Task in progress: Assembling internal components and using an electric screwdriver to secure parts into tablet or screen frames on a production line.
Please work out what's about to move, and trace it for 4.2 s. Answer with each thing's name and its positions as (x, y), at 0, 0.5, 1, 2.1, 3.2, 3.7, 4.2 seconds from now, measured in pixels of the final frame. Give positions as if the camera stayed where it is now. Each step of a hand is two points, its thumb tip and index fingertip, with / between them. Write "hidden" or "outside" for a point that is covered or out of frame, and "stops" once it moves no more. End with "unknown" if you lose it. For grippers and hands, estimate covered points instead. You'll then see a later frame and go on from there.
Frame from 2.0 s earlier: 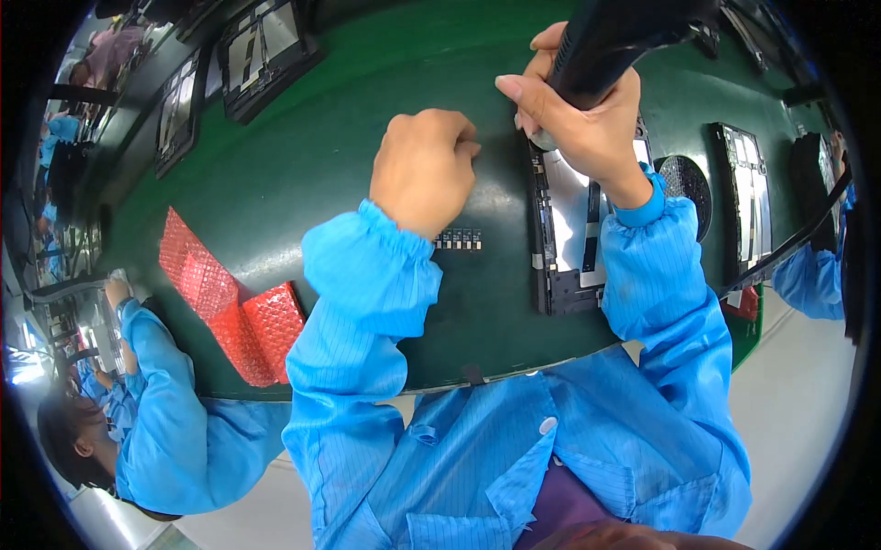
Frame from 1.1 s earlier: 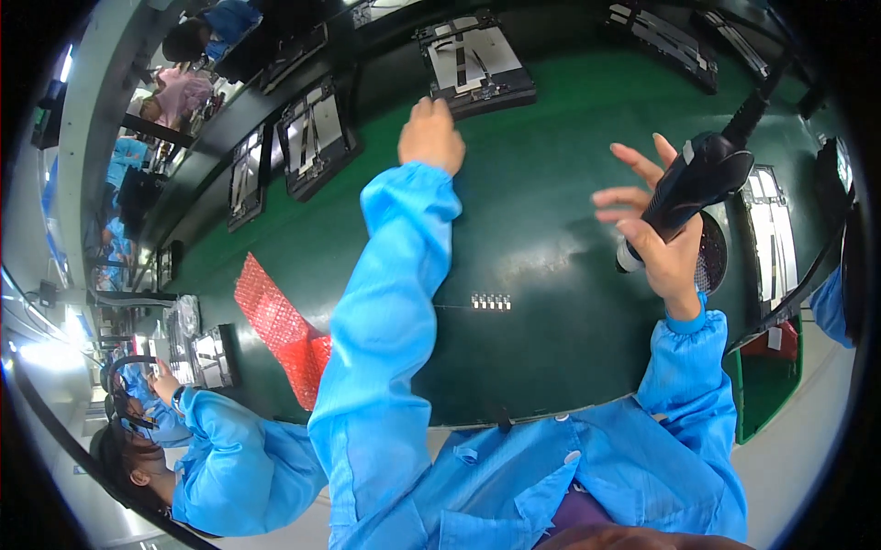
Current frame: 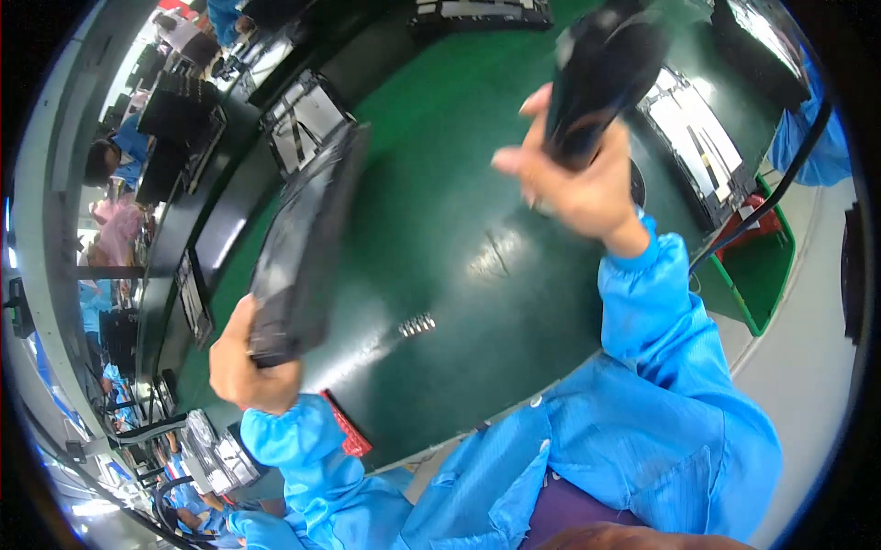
black electric screwdriver: (599, 80) (677, 99) (657, 98) (671, 123) (470, 127) (360, 144) (362, 149)
open tablet frame: (306, 241) (483, 235) (486, 223) (477, 224) stops
strip of small circuit boards: (416, 326) (416, 326) (416, 326) (433, 329) (423, 331) stops
left hand: (265, 315)/(248, 300) (508, 337)/(489, 301) (538, 317)/(523, 284) (419, 346)/(408, 333) (414, 225)/(411, 224) (417, 217)/(411, 213) (412, 216)/(414, 219)
right hand: (503, 159)/(526, 113) (601, 125)/(618, 84) (589, 125)/(604, 89) (622, 118)/(630, 77) (419, 174)/(407, 99) (332, 206)/(327, 148) (329, 199)/(329, 142)

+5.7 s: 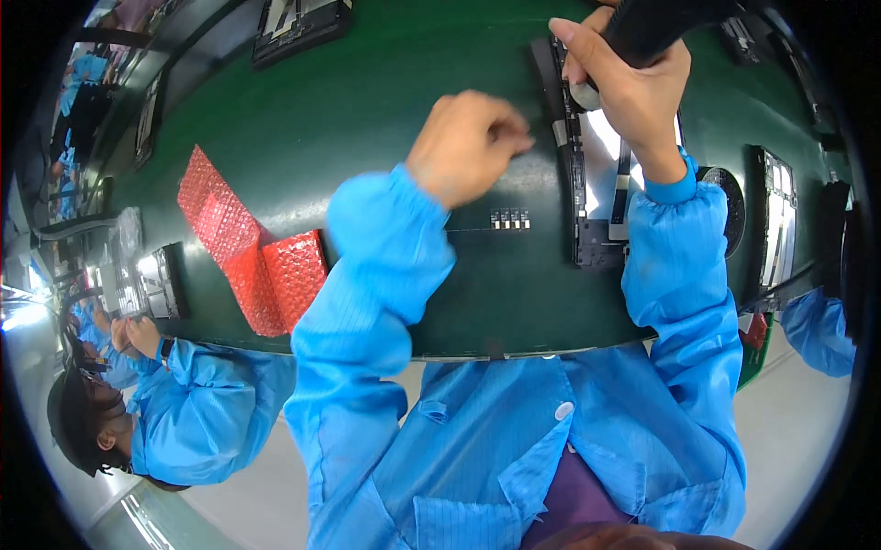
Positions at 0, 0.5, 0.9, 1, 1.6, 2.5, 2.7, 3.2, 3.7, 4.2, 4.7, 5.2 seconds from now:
black electric screwdriver: (647, 27) (831, 181) (823, 221) (815, 210) (798, 190) outside outside outside (668, 10) (745, 271) (769, 254) (773, 225)
open tablet frame: (610, 162) (610, 162) (610, 162) (610, 162) (610, 162) (610, 162) (610, 162) (610, 162) (615, 154) (577, 142) (353, 74) (333, 30)
strip of small circuit boards: (509, 220) (499, 227) (491, 210) (491, 211) (489, 204) (447, 149) (437, 147) stops
left hand: (524, 143)/(517, 124) (477, 233)/(471, 222) (463, 219)/(458, 208) (466, 219)/(460, 215) (464, 180)/(463, 163) (430, 135)/(440, 125) (428, 136)/(442, 123) (421, 138)/(435, 118) (615, 277)/(630, 234) (554, 269)/(566, 211) (322, 181)/(308, 141) (334, 95)/(331, 56)

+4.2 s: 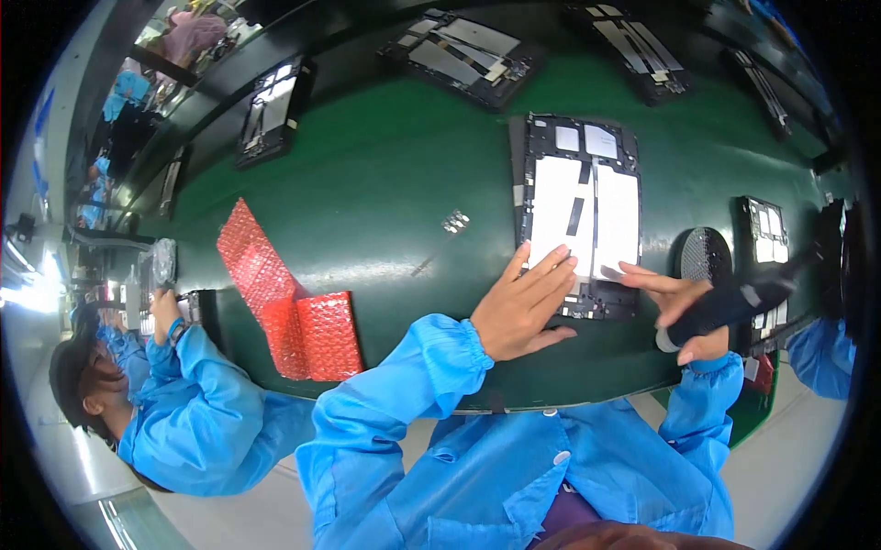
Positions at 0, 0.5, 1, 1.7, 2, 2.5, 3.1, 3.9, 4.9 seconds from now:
black electric screwdriver: (730, 305) (750, 285) (751, 259) (751, 227) (742, 224) (807, 228) (792, 233) (789, 233) (660, 134)
open tablet frame: (581, 216) (404, 154) (381, 109) (379, 66) stops
open tablet frame: (461, 58) (461, 58) (461, 58) (461, 58) (455, 37) (551, 149) (615, 250) (622, 256) (622, 256)
left hand: (563, 330)/(573, 276) (368, 241)/(364, 205) (376, 168)/(378, 132) (449, 118)/(457, 70) (423, 84)/(429, 53) (501, 182)/(514, 151) (598, 359)/(618, 328) (546, 258)/(548, 252) (575, 216)/(562, 210)
right hand: (684, 361)/(667, 322) (704, 347)/(701, 303) (694, 320)/(693, 281) (691, 262)/(705, 177) (685, 260)/(701, 177) (747, 231)/(772, 181) (745, 214)/(762, 201) (748, 214)/(763, 199) (579, 161)/(597, 120)

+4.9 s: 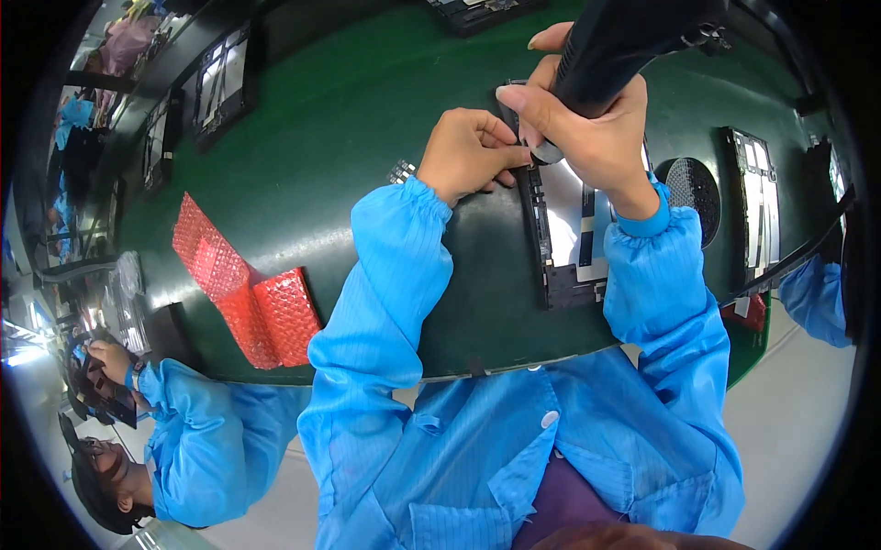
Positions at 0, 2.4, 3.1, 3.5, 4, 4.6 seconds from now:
black electric screwdriver: (613, 52) (781, 184) (627, 43) (606, 37) (632, 47) (633, 49)
left hand: (526, 156)/(511, 150) (451, 224)/(445, 213) (490, 207)/(487, 199) (478, 199)/(492, 191) (532, 186)/(519, 169) (532, 180)/(529, 170)
right hand: (511, 94)/(528, 43) (709, 170)/(729, 149) (529, 71)/(546, 16) (514, 81)/(532, 35) (519, 95)/(538, 39) (515, 107)/(535, 44)

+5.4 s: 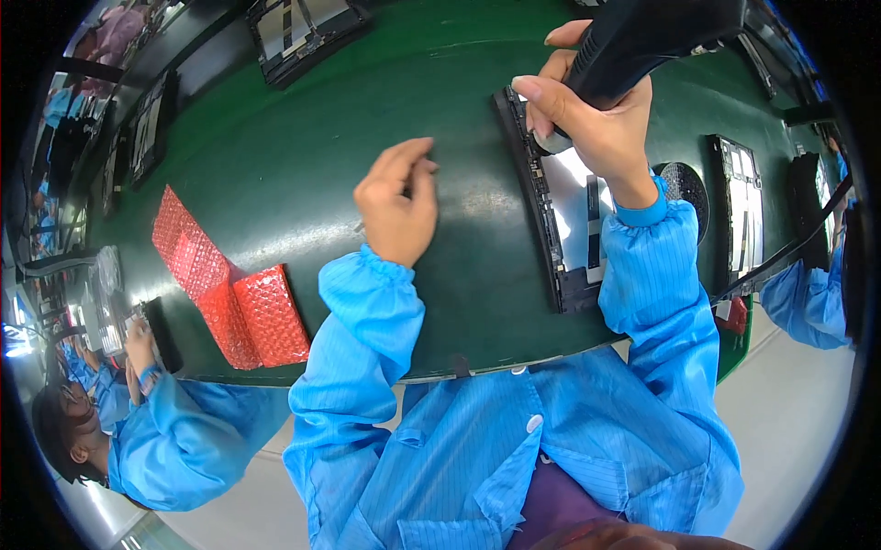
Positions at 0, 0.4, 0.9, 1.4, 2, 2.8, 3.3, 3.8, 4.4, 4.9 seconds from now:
black electric screwdriver: (633, 48) (613, 45) (625, 36) (673, 152) (658, 156) (790, 192) (769, 192) (755, 184) (757, 199) (748, 165)
open tablet frame: (581, 203) (581, 203) (564, 195) outside outside stops
open tablet frame: (306, 34) (306, 34) (306, 34) (306, 34) (252, 19) (572, 183) (568, 185) (577, 183) (552, 196) (552, 196)
left hand: (422, 161)/(431, 144) (396, 166)/(410, 147) (580, 299)/(592, 265) (401, 53)/(393, 28) (234, 81)/(227, 59) (469, 272)/(493, 225) (547, 309)/(572, 283) (564, 302)/(585, 301) (490, 235)/(492, 223) (492, 154)/(486, 148)
right hand: (522, 84)/(544, 36) (508, 87)/(528, 41) (511, 79)/(536, 32) (587, 182)/(608, 93) (586, 181)/(612, 117) (740, 156)/(760, 148) (715, 167)/(735, 151) (703, 164)/(721, 150) (714, 175)/(731, 155) (694, 143)/(718, 92)

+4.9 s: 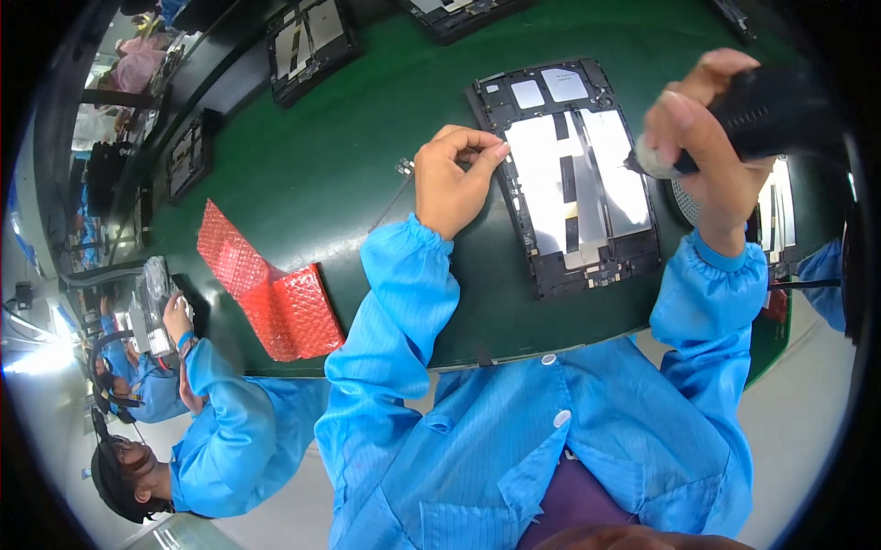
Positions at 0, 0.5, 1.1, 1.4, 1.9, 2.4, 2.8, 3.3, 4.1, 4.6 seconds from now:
black electric screwdriver: (743, 121) (574, 37) (554, 39) (555, 42) (606, 38) (812, 168) (791, 161) (771, 155) (575, 16) (561, 9)
left hand: (502, 148)/(496, 143) (511, 153)/(503, 151) (504, 149)/(504, 151) (504, 150)/(504, 150) (407, 163)/(393, 156) (410, 189)/(394, 184) (408, 184)/(390, 182) (441, 231)/(434, 216) (496, 262)/(494, 241) (501, 257)/(498, 241)
right hand: (679, 106)/(695, 46) (456, 70)/(479, 30) (458, 88)/(485, 46) (466, 98)/(475, 52) (490, 93)/(500, 43) (751, 152)/(772, 131) (724, 143)/(743, 122) (707, 148)/(731, 126) (480, 65)/(495, 20) (473, 70)/(486, 26)

